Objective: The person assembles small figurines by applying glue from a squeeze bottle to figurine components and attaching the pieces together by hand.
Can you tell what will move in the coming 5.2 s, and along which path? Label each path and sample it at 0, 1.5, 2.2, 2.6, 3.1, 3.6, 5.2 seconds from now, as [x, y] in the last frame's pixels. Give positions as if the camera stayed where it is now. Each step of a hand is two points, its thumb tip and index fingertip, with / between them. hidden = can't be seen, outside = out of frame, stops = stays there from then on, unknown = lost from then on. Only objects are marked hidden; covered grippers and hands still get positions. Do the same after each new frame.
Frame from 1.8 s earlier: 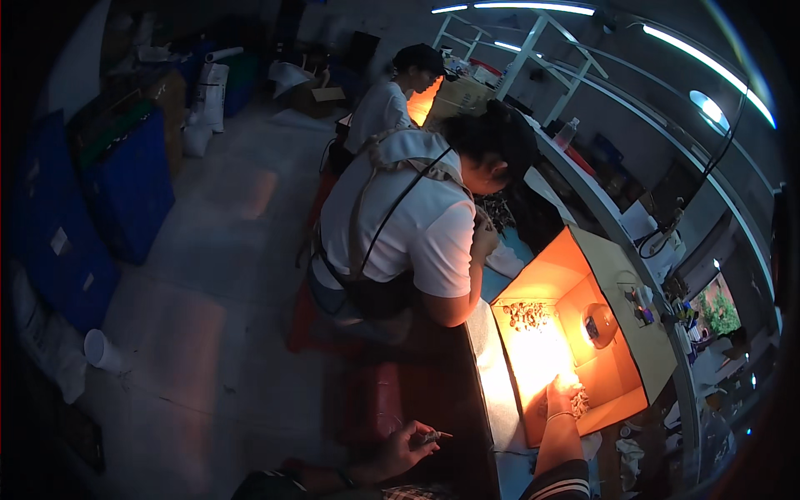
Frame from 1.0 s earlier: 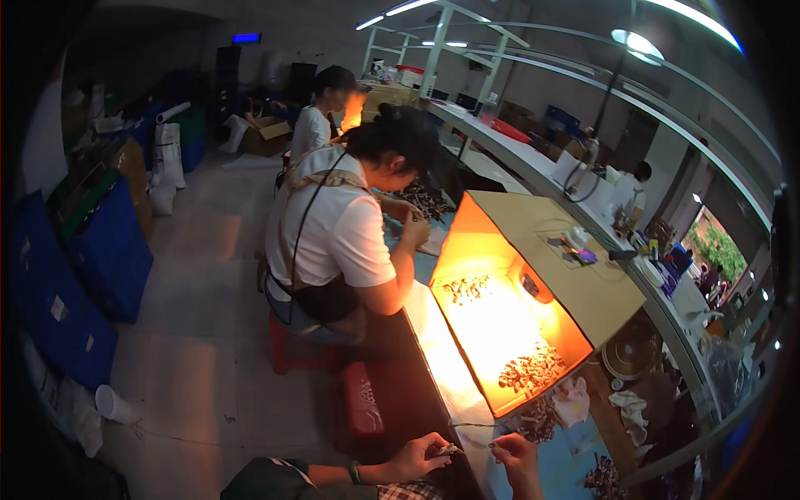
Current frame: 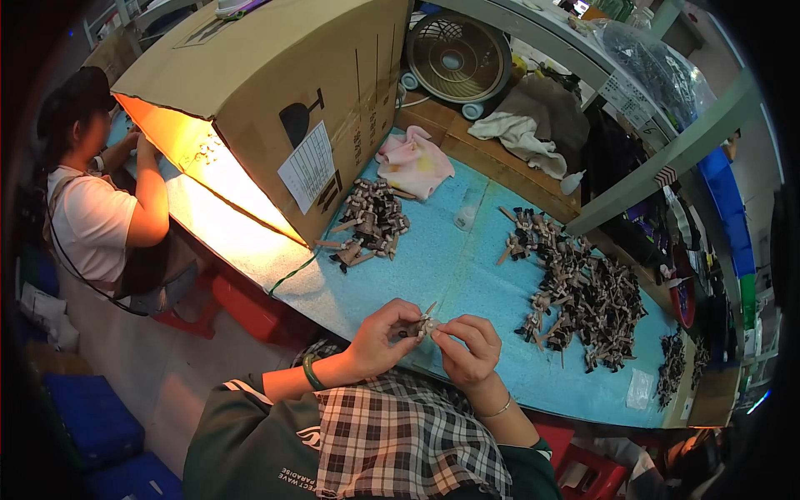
small tan and black figurine: [421, 329] [446, 321] [443, 323] [446, 321] [445, 315] [443, 318] [429, 324]
left hand: [417, 340]/[418, 320] [435, 329]/[441, 311] [441, 332]/[440, 319] [443, 332]/[446, 315] [436, 319]/[445, 305] [432, 318]/[444, 311] [420, 331]/[431, 324]
right hand: [442, 339]/[437, 333] [463, 316]/[462, 308] [450, 319]/[451, 319] [452, 319]/[453, 314] [455, 320]/[457, 309] [454, 322]/[456, 312] [443, 328]/[442, 317]

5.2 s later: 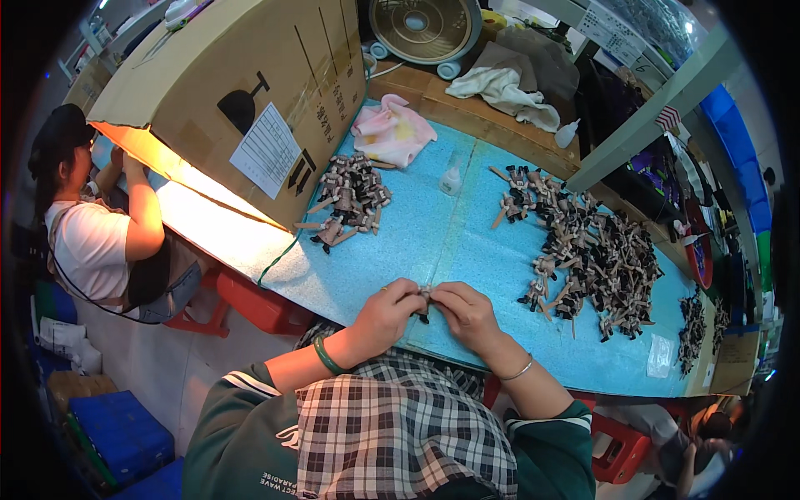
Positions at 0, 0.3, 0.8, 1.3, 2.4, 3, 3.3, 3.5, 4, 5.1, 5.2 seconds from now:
small tan and black figurine: [424, 301] [427, 298] [430, 296] [438, 289] [434, 296] [436, 297] [435, 297] [424, 294] hidden [422, 290] [423, 287]
left hand: [414, 310]/[425, 302] [414, 307]/[417, 297] [419, 307]/[423, 284] [423, 299]/[433, 282] [422, 304]/[431, 284] [425, 304]/[431, 279] [423, 305]/[433, 279] [412, 300]/[423, 278] [409, 292]/[416, 266] [416, 297]/[423, 273] [415, 297]/[422, 274]
right hand: [439, 304]/[436, 293] [438, 299]/[439, 278] [435, 306]/[445, 280] [447, 301]/[453, 280] [449, 307]/[444, 279] [446, 306]/[446, 284] [443, 306]/[443, 283] [435, 302]/[436, 275] [416, 293]/[425, 273] [428, 300]/[434, 284] [426, 301]/[436, 290]

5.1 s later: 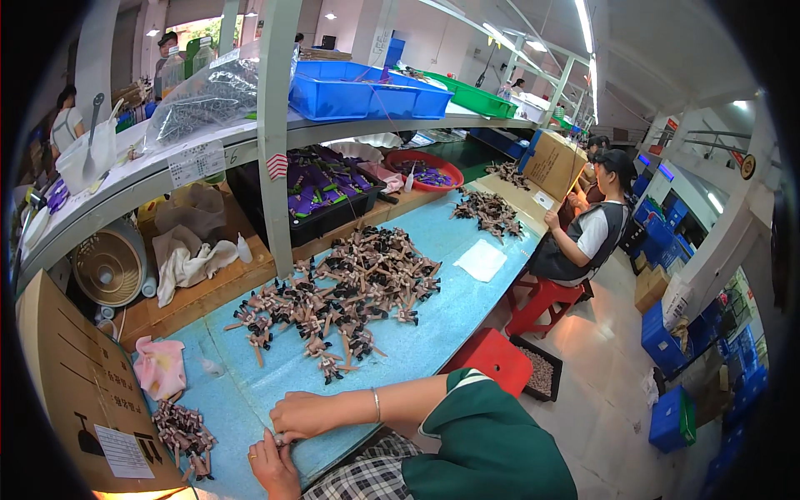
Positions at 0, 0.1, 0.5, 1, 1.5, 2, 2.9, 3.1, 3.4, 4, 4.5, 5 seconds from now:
small tan and black figurine: [279, 440] [277, 438] [283, 446] [284, 444] [283, 443] [279, 441] [255, 467] [249, 468] [250, 440] [263, 450] [265, 451] [272, 453]
left hand: [282, 447]/[266, 432] [282, 447]/[266, 432] [286, 450]/[273, 436] [289, 447]/[273, 433] [288, 447]/[272, 432] [283, 448]/[269, 433] [243, 469]/[256, 466] [234, 465]/[245, 450] [251, 449]/[242, 439] [271, 455]/[255, 447] [272, 458]/[255, 449] [277, 459]/[267, 453]
right hand: [289, 442]/[281, 429] [289, 443]/[287, 430] [293, 443]/[293, 432] [294, 440]/[293, 429] [292, 444]/[290, 430] [291, 443]/[287, 435] [258, 461]/[236, 453] [253, 463]/[239, 455] [254, 442]/[250, 433] [266, 443]/[256, 440] [274, 451]/[258, 447] [276, 451]/[265, 447]

